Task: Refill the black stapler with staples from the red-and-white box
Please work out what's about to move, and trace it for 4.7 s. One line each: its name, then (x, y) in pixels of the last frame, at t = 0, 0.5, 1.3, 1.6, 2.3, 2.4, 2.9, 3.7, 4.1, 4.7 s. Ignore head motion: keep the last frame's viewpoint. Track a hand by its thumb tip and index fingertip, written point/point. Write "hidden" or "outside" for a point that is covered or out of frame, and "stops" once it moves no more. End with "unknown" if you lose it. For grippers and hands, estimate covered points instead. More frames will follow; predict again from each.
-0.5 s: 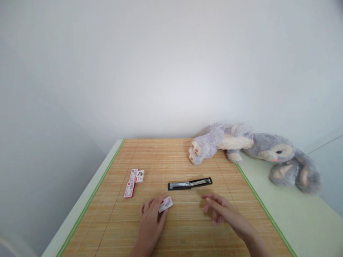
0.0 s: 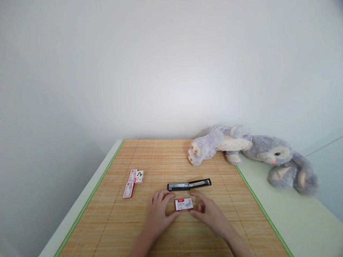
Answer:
black stapler: (189, 186) (189, 186) (189, 186) (189, 186) (189, 185) (189, 186) (191, 191) (189, 192) (188, 193) (178, 192)
left hand: (177, 212)/(177, 197) (175, 210)/(175, 200) (176, 209)/(175, 200) (175, 211)/(176, 199) (173, 193)/(173, 183) (176, 195)/(175, 187) (178, 199)/(177, 190) stops
right hand: (192, 210)/(191, 197) (186, 202)/(184, 201) (190, 202)/(190, 204) (196, 208)/(193, 197) (183, 204)/(181, 204) (183, 198)/(180, 198) (180, 193)/(180, 193) (198, 197)/(193, 184) (201, 192)/(200, 190) (181, 197)/(182, 192)

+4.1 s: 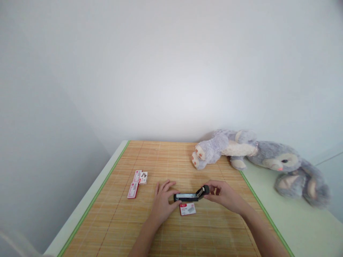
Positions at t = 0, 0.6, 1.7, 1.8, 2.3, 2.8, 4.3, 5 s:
black stapler: (192, 196) (182, 195) (191, 194) stops
red-and-white staple box: (188, 209) (188, 209) (180, 200) (181, 199) (183, 199) (183, 199) hidden hidden
red-bordered staple box: (133, 190) (133, 190) (133, 190) (133, 190) (133, 190) (134, 189) (183, 198) (182, 198)
left hand: (181, 202)/(181, 194) (181, 202)/(180, 193) (181, 210)/(183, 191) (183, 209)/(184, 191) (184, 209)/(187, 191) (138, 190)/(133, 182) (183, 207)/(179, 179) (144, 181)/(143, 168)
right hand: (206, 196)/(204, 194) (185, 200)/(186, 195) (192, 206)/(192, 194) (193, 212)/(191, 194) (192, 209)/(190, 192) (194, 212)/(195, 190) (193, 212)/(191, 190) (192, 213)/(192, 189)

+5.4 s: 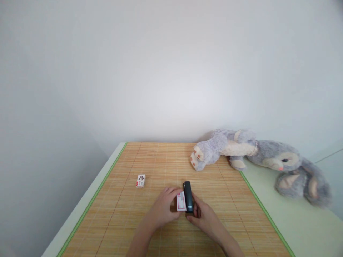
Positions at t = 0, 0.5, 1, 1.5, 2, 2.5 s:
black stapler: (188, 197) (188, 197) (189, 197) (189, 197) (191, 197) (224, 195)
red-bordered staple box: (181, 201) (182, 201) (182, 201) (182, 201) (183, 198) (217, 197)
small white box with black picture: (141, 181) (141, 181) (171, 181) (180, 186) (182, 186) (212, 185)
left hand: (180, 213)/(186, 192) (163, 187)/(161, 176) (171, 177)/(171, 178) (180, 182)/(181, 183) (186, 197)/(177, 184) (223, 203)/(207, 182)
right hand: (190, 217)/(189, 192) (188, 216)/(190, 189) (188, 214)/(187, 191) (187, 214)/(187, 194) (190, 213)/(189, 189) (227, 211)/(221, 198)

